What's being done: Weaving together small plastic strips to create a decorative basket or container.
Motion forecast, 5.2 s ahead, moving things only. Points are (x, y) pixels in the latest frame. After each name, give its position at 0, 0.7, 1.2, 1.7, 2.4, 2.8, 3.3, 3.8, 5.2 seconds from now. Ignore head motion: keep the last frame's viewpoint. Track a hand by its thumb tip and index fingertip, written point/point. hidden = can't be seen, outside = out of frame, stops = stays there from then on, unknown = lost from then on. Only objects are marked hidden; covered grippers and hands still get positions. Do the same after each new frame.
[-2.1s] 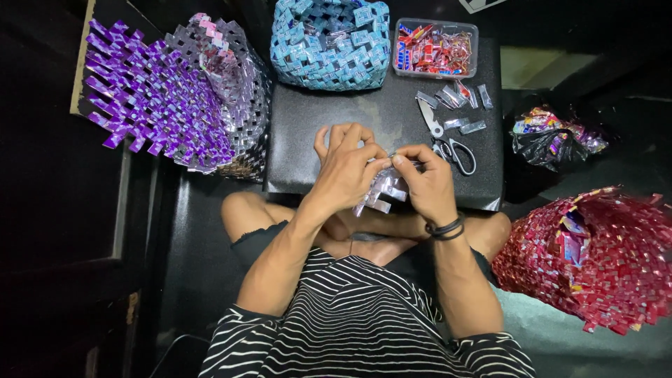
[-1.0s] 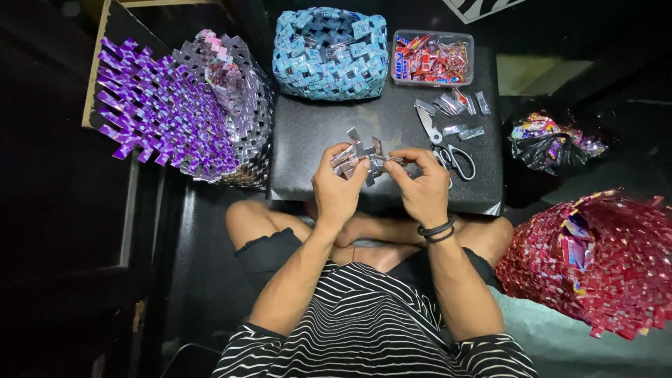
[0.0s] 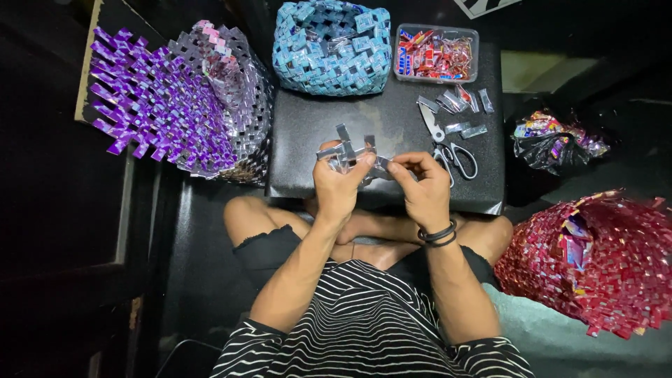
small silver woven strip piece: (355, 159) (355, 165) (355, 165) (348, 171) (347, 174) (344, 167) (345, 168) (343, 168) (344, 177)
left hand: (375, 155)/(350, 145) (380, 167)/(348, 149) (379, 164)/(347, 146) (375, 160)/(341, 151) (371, 162)/(343, 159) (369, 162)/(336, 153) (368, 162)/(333, 154) (366, 163)/(333, 155) (366, 168)/(337, 173)
right hand: (389, 167)/(395, 160) (387, 166)/(397, 160) (389, 166)/(395, 160) (376, 166)/(388, 154) (374, 168)/(381, 165) (374, 165)/(380, 164) (371, 165)/(376, 160) (371, 169)/(373, 167) (382, 167)/(378, 168)

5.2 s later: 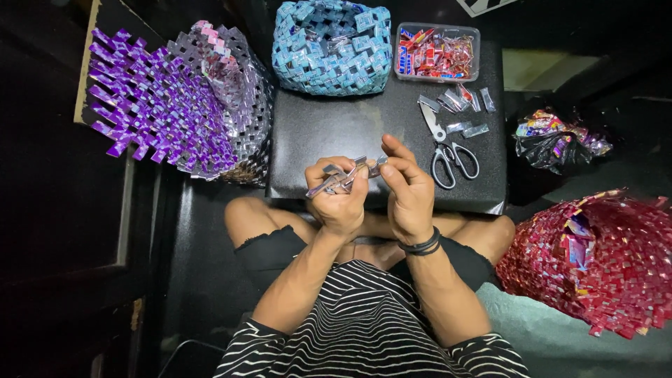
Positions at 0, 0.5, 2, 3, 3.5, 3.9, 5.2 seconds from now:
small silver woven strip piece: (344, 176) (346, 172) (344, 166) (348, 166) (352, 165) (351, 168) (359, 171)
left hand: (366, 168)/(337, 173) (373, 167)/(336, 152) (372, 167)/(339, 145) (369, 170)/(349, 150) (378, 169)/(357, 149) (377, 170)/(357, 154) (367, 166)/(355, 161)
right hand: (382, 167)/(378, 168) (383, 165)/(381, 168) (376, 168)/(383, 164) (377, 166)/(388, 159) (383, 166)/(391, 160) (381, 167)/(390, 159) (393, 171)/(396, 174)

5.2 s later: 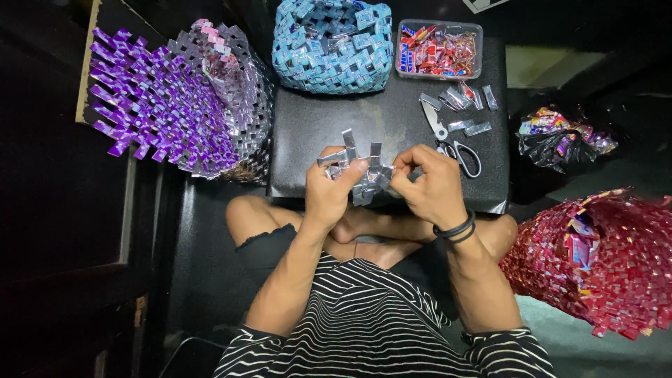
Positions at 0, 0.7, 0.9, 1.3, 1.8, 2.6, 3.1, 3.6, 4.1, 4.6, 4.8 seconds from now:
left hand: (368, 165)/(356, 161) (359, 153)/(349, 154) (363, 155)/(353, 154) (369, 159)/(359, 159) (372, 160)/(360, 159) (369, 161)/(359, 158) (366, 155)/(357, 154) (374, 168)/(353, 143) (379, 167)/(354, 158) (376, 166)/(354, 163) (374, 165)/(353, 164)
right hand: (395, 170)/(397, 173) (388, 170)/(389, 162) (387, 168)/(391, 161) (383, 168)/(387, 165) (384, 170)/(391, 166) (395, 169)/(397, 163) (397, 176)/(405, 155) (396, 169)/(399, 152) (386, 168)/(393, 168) (385, 163)/(395, 152) (384, 164)/(390, 161)

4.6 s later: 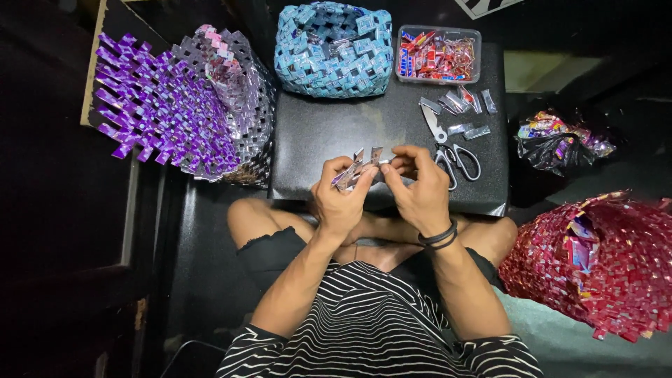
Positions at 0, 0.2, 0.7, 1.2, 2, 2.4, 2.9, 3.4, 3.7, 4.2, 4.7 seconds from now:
small silver woven strip piece: (361, 171) (359, 172) (357, 173) (358, 172) (361, 174) (358, 167) (370, 178) (359, 186) (359, 180) (359, 163) (364, 166)
left hand: (376, 168)/(354, 166) (374, 168)/(353, 166) (373, 166)/(350, 164) (378, 176)/(356, 166) (377, 171)/(365, 169) (341, 157)/(311, 139) (375, 169)/(374, 161) (372, 178)/(372, 161) (367, 160)/(363, 144) (365, 148)/(347, 153) (366, 148)/(356, 152)
right hand: (385, 165)/(395, 154) (384, 166)/(390, 163) (384, 164)/(386, 166) (394, 177)/(391, 179) (391, 169)/(394, 174) (384, 165)/(389, 166) (386, 159)/(390, 160) (384, 176)/(386, 178) (386, 172)/(393, 176) (384, 170)/(381, 168) (384, 171)/(381, 173)

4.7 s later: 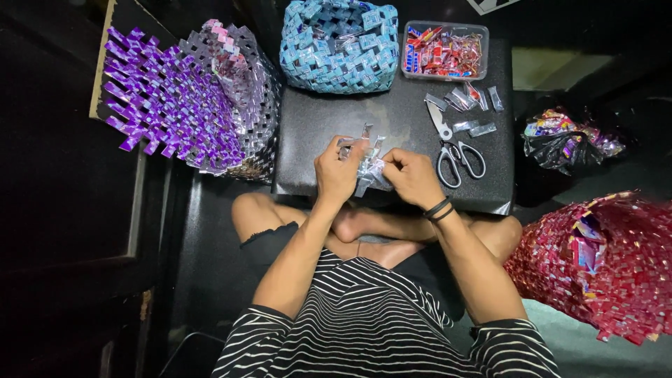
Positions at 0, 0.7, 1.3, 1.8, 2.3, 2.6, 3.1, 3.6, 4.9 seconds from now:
small silver woven strip piece: (366, 162) (373, 154) (370, 157) (375, 171) (376, 184) (380, 184) (383, 181) (386, 183) (387, 195)
left hand: (368, 144)/(358, 148) (374, 142)/(366, 148) (355, 131)/(356, 143) (385, 158)/(381, 144) (384, 167)/(386, 161) (384, 170)/(385, 165) (382, 163)/(383, 162) (382, 162)/(382, 161) (389, 175)/(390, 173)
right hand: (387, 168)/(384, 169) (388, 158)/(390, 166) (392, 158)/(393, 161) (381, 159)/(390, 159) (391, 160)/(399, 168) (390, 164)/(400, 168) (391, 159)/(397, 164) (397, 172)/(399, 165) (402, 180)/(404, 173)

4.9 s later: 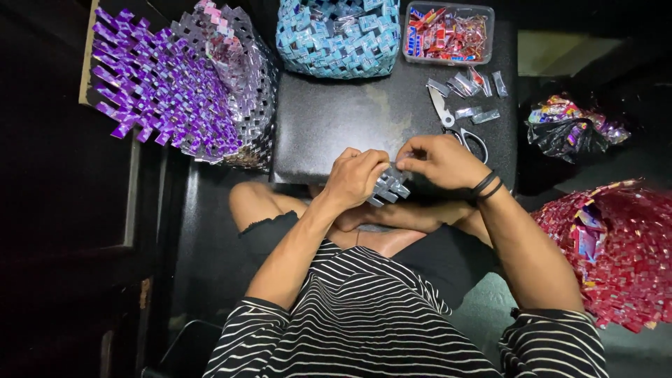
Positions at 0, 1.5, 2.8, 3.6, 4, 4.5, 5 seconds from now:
small silver woven strip piece: (385, 184) (386, 175) (390, 170) (390, 176) (389, 176) (392, 184) (394, 180)
right hand: (401, 169)/(403, 162) (385, 139)/(389, 138) (414, 159)/(426, 170) (391, 168)/(402, 168) (391, 164)/(404, 169) (391, 168)/(398, 170) (397, 170)/(411, 169)

